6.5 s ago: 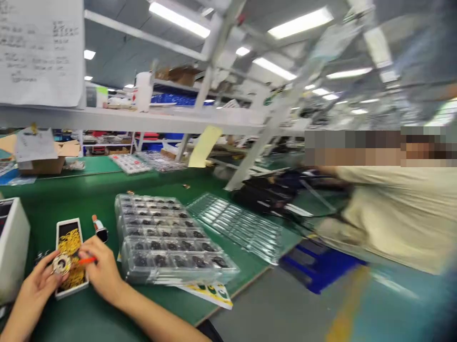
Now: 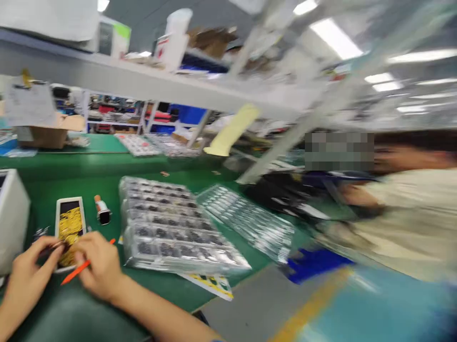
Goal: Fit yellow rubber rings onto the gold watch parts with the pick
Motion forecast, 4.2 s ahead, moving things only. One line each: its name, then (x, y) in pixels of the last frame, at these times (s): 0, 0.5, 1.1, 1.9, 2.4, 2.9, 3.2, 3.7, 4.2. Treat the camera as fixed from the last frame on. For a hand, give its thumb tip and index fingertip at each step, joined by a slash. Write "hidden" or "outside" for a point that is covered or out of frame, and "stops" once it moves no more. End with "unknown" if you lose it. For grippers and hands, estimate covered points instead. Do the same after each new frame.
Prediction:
orange plastic pick: (87, 263) (83, 288) (88, 271) (86, 271) (87, 270) (88, 269) (97, 263) (92, 276) (94, 278)
gold watch case: (63, 249) (63, 260) (68, 258) (68, 260) (67, 260) (70, 261) (73, 268) (68, 271) (66, 268)
right hand: (77, 257)/(71, 252) (74, 264)/(70, 262) (76, 258)/(71, 261) (74, 260)/(69, 262) (76, 259)/(70, 263) (76, 260)/(70, 263) (82, 252)/(80, 251) (76, 265)/(74, 272) (75, 267)/(79, 278)

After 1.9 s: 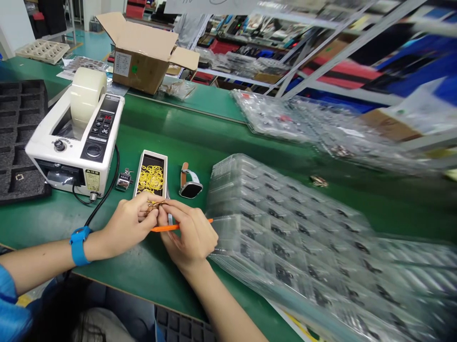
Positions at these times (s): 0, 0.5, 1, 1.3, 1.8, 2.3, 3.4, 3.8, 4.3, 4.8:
orange plastic pick: (179, 226) (179, 226) (180, 226) (197, 228) (184, 235) (183, 237) (186, 222) (190, 227) (213, 219) (209, 221)
gold watch case: (155, 204) (154, 204) (156, 206) (157, 214) (154, 215) (152, 211) (152, 200) (155, 207) (168, 200) (172, 208)
left hand: (158, 212)/(167, 206) (158, 212)/(167, 207) (157, 212)/(167, 206) (160, 208)/(156, 204) (157, 216)/(155, 211) (159, 215)/(155, 212) (150, 199)/(156, 202) (147, 214)/(159, 205) (45, 177)/(56, 187) (147, 193)/(132, 210)
right hand: (162, 208)/(161, 208) (164, 208)/(160, 209) (163, 209)/(160, 209) (177, 206)/(174, 204) (165, 214)/(161, 219) (163, 215)/(163, 226) (170, 202)/(161, 218) (175, 211)/(165, 221) (180, 210)/(164, 207) (199, 213)/(166, 213)

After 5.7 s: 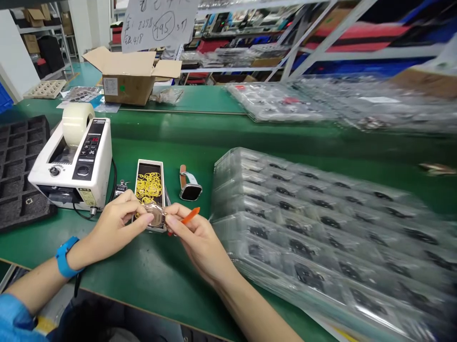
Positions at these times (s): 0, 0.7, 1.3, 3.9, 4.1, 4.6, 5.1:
orange plastic pick: (187, 219) (189, 219) (178, 223) (170, 230) (225, 219) (205, 241) (165, 254)
gold watch case: (154, 216) (154, 212) (139, 221) (217, 154) stops
gold watch case: hidden hidden hidden (123, 227) (149, 210) (137, 204) (138, 204)
left hand: (149, 214)/(146, 227) (140, 206)/(141, 206) (160, 252)/(162, 210) (128, 230)/(128, 211) (162, 206)/(156, 197) (141, 208)/(142, 192) (138, 205)/(143, 191)
right hand: (166, 215)/(161, 224) (169, 213)/(166, 223) (160, 229)/(158, 231) (168, 215)/(158, 216) (206, 203)/(181, 212) (182, 226)/(169, 233) (156, 247)/(142, 243)

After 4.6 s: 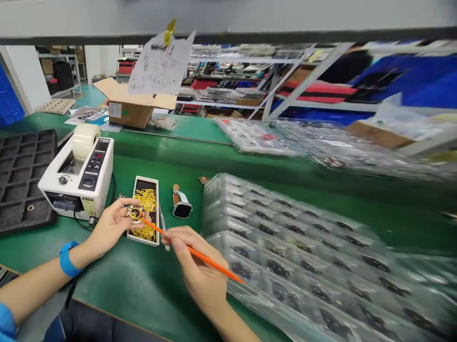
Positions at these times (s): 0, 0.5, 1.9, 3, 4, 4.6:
orange plastic pick: (193, 251) (158, 264) (166, 258) (161, 246) (169, 232) outside
gold watch case: (136, 215) (136, 215) (141, 222) (142, 230) (131, 210) (126, 205)
yellow rubber ring: (136, 215) (136, 214) (141, 222) (143, 229) hidden hidden
left hand: (139, 218)/(140, 204) (136, 216)/(141, 204) (146, 227)/(150, 209) (147, 239)/(152, 218) (141, 220)/(133, 203) (136, 211)/(126, 193)
right hand: (174, 236)/(163, 243) (150, 258)/(138, 252) (154, 244)/(144, 237) (153, 230)/(148, 229) (158, 226)/(158, 231) (420, 280)/(397, 280)

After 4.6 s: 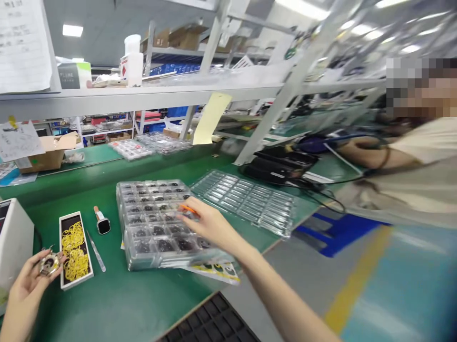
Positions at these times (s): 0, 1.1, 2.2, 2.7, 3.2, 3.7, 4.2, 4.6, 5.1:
orange plastic pick: (189, 209) (88, 249) (90, 256) (83, 262) (82, 262) (86, 286) (86, 280) (85, 282) (85, 284)
gold watch case: (49, 265) (62, 267) (70, 269) (66, 267) (69, 271) (61, 274) (63, 274) (65, 274) (65, 277)
left hand: (55, 266)/(49, 251) (63, 271)/(66, 251) (74, 278)/(73, 258) (69, 268)/(68, 262) (72, 274)/(75, 272) (71, 273)/(66, 271) (68, 269)/(74, 265) (72, 278)/(76, 263) (71, 280)/(78, 267)
right hand: (181, 213)/(179, 217) (70, 260)/(72, 266) (76, 262)/(76, 269) (74, 264)/(73, 270) (74, 267)/(74, 274) (72, 277)/(64, 282) (72, 271)/(66, 272) (73, 273)/(66, 275) (71, 276)/(66, 279)

